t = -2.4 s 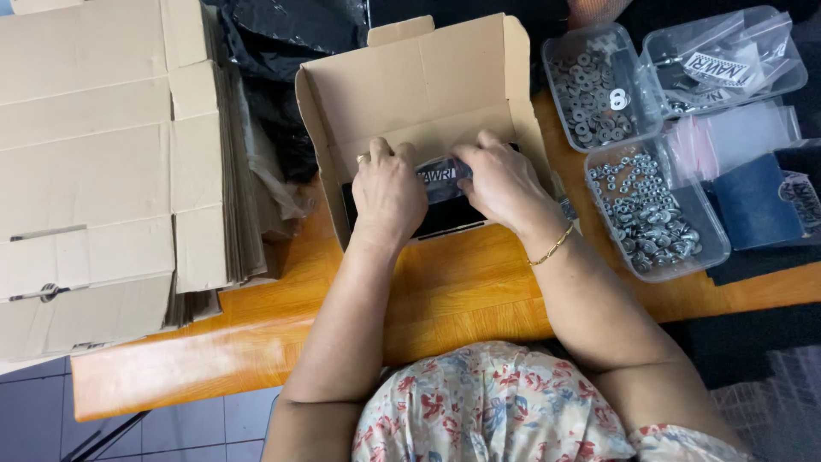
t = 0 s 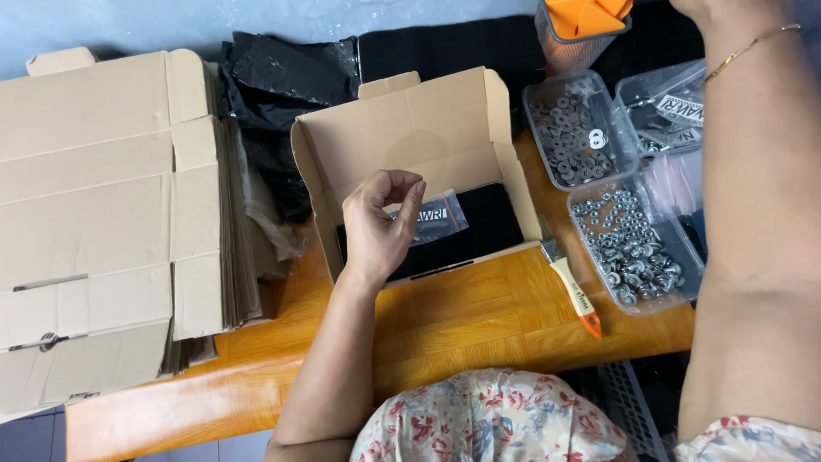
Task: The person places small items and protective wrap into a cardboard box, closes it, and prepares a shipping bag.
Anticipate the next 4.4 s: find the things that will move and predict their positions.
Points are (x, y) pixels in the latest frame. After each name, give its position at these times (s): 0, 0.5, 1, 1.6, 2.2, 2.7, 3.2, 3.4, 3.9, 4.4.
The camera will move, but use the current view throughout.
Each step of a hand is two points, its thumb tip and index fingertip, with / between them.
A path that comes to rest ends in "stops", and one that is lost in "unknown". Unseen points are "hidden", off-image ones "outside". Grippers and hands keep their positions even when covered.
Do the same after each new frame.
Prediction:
orange plastic scraper: hidden (517, 107) (454, 229) (449, 235) (449, 239) (442, 245) (414, 263) stops
left hand: (418, 183)/(417, 183) (415, 183)/(416, 169) (430, 259)/(428, 225) (408, 257)/(411, 234) (424, 262)/(417, 220) (431, 242)/(416, 198) (348, 162)/(343, 160) (340, 162)/(335, 159) (343, 164)/(340, 161) (316, 159)/(311, 137)

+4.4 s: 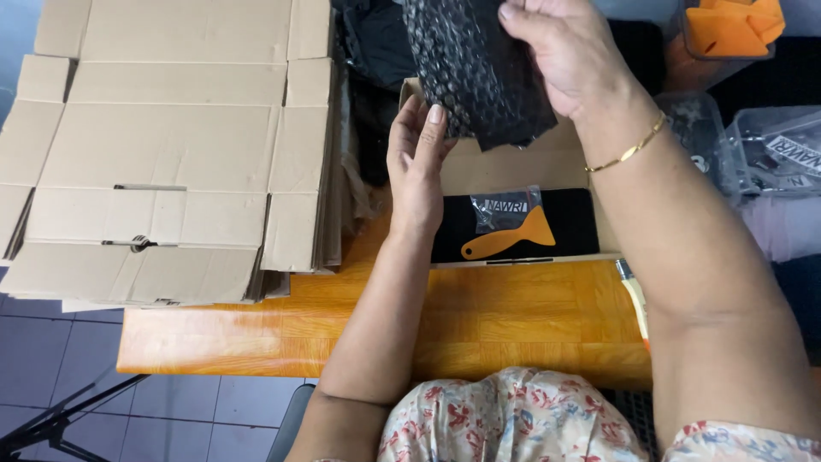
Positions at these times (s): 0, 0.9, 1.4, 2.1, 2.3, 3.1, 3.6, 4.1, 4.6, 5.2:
black bubble wrap sheet: (477, 67) (516, 186) (527, 186) (541, 163) (537, 171) (596, 156) (592, 160) (529, 172) (515, 208) (568, 215)
left hand: (435, 117)/(421, 97) (490, 141)/(467, 129) (504, 152)/(492, 133) (501, 157)/(483, 135) (498, 157)/(478, 140) (520, 191)/(523, 177) (532, 197)/(536, 155) (489, 164)/(471, 138) (475, 199)/(468, 171) (536, 200)/(533, 175)

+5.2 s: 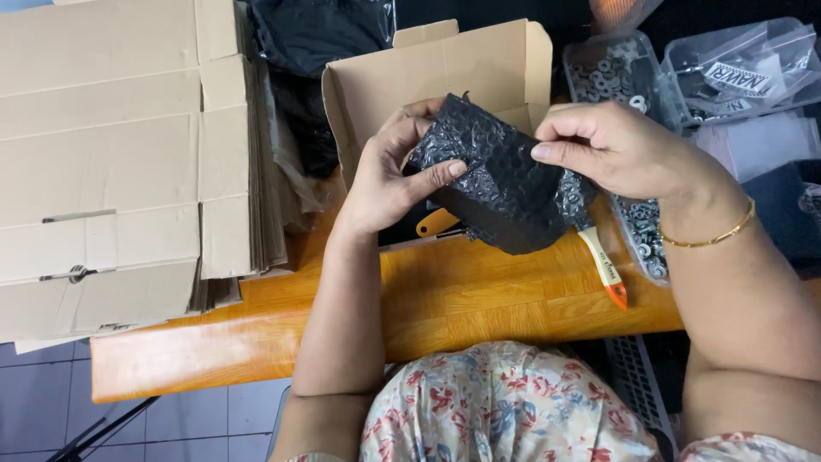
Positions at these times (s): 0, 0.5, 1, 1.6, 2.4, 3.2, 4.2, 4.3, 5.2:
black bubble wrap sheet: (498, 176) (468, 136) (491, 116) (487, 106) (462, 183) (501, 160) (453, 185) stops
left hand: (459, 166)/(453, 141) (421, 117)/(420, 120) (399, 116)/(411, 111) (393, 116)/(394, 121) (398, 140)/(371, 143) (494, 196)/(474, 129) (399, 229)/(399, 232) (413, 231)/(398, 239) (440, 227)/(409, 156)
right hand: (536, 152)/(548, 165) (518, 136)/(515, 127) (552, 190)/(521, 138) (551, 149)/(553, 112) (604, 146)/(581, 137) (611, 106)/(596, 98) (560, 181)/(543, 180) (549, 185)/(544, 187) (478, 190)/(476, 143)

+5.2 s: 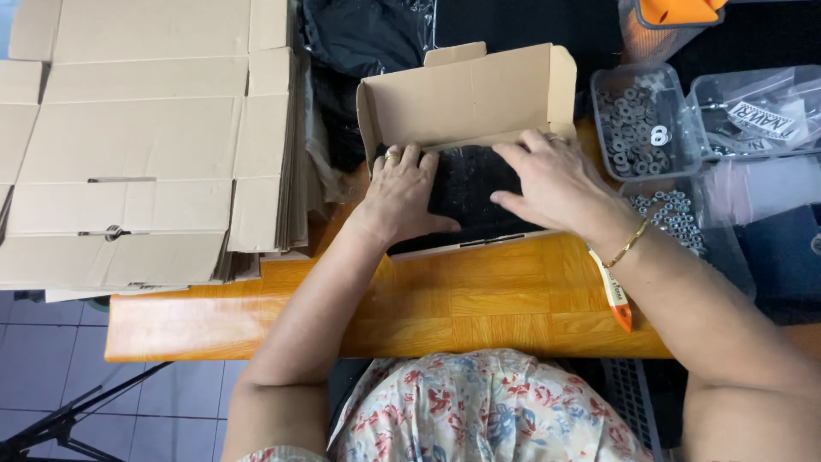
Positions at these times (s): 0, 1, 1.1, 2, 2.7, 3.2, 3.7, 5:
left hand: (455, 229)/(433, 158) (402, 242)/(413, 192) (398, 243)/(409, 198) (397, 257)/(404, 241) (405, 225)/(414, 218) (400, 225)/(417, 194) (397, 231)/(406, 213) (402, 232)/(416, 192)
right hand: (495, 198)/(498, 153) (497, 225)/(491, 166) (497, 225)/(491, 165) (494, 230)/(489, 166) (497, 227)/(489, 165) (494, 230)/(489, 165) (495, 230)/(490, 166) (502, 212)/(510, 164)

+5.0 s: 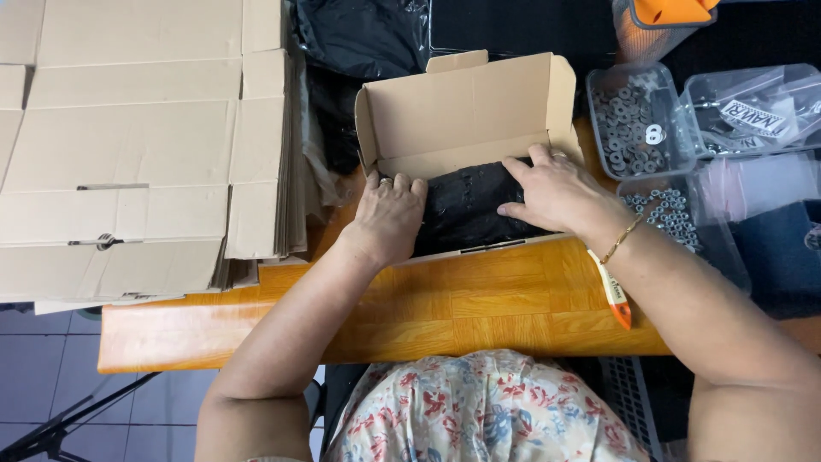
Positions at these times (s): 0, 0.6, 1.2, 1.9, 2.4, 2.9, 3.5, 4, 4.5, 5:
black bubble wrap sheet: (472, 208) (494, 201) (491, 204) (493, 212) stops
left hand: (400, 234)/(414, 193) (461, 253)/(442, 196) (450, 273)/(463, 191) (408, 159)/(375, 146) (392, 177)/(363, 177) (370, 153)/(363, 153) (363, 147)/(370, 147) (362, 147)/(369, 144) (364, 149)/(373, 151) (376, 173)/(382, 159)
right hand: (501, 212)/(507, 164) (578, 114)/(593, 90) (510, 87)/(495, 43) (565, 121)/(585, 111) (555, 149)/(564, 134) (567, 127)/(577, 99) (577, 123)/(586, 107) (588, 116)/(606, 131) (545, 135)/(557, 138) (545, 149)/(546, 145)

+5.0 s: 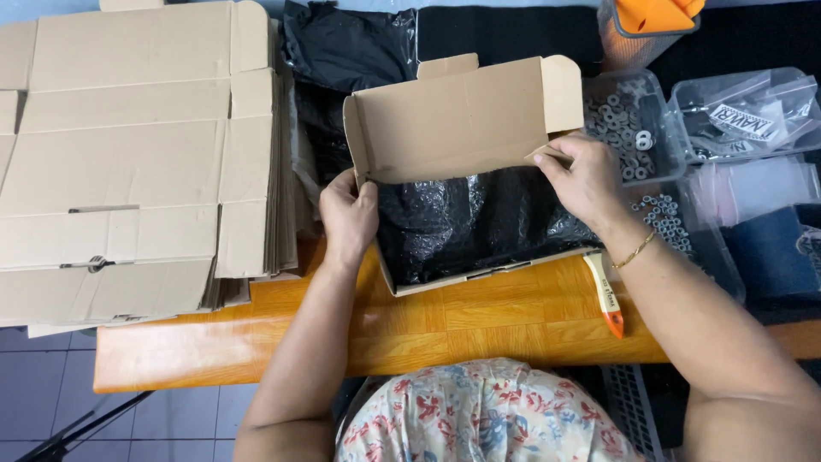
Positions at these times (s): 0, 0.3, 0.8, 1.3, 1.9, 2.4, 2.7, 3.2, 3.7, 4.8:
open cardboard mailer box: (472, 176) (477, 176) (478, 180) (475, 180) (469, 183) (475, 174) (472, 182) (468, 189) (471, 193) (471, 195)
black bubble wrap sheet: (485, 225) (482, 227) (481, 229) (478, 230) (480, 233) (482, 222) (482, 232) (486, 233) (492, 240) (495, 250)
left hand: (369, 185)/(374, 170) (368, 169)/(371, 168) (364, 174)/(371, 175) (364, 173)/(365, 176) (346, 151)/(351, 163) (375, 161)/(381, 175) (419, 201)/(403, 222) (467, 247)/(431, 197) (488, 314)/(483, 223) (471, 299)/(472, 227)
right hand: (536, 157)/(537, 152) (514, 177)/(521, 156) (509, 190)/(515, 165) (510, 192)/(518, 166) (511, 191)/(519, 166) (513, 187)/(524, 160) (515, 181)/(529, 168) (518, 189)/(526, 179) (529, 192)/(527, 189) (525, 213)/(532, 202)

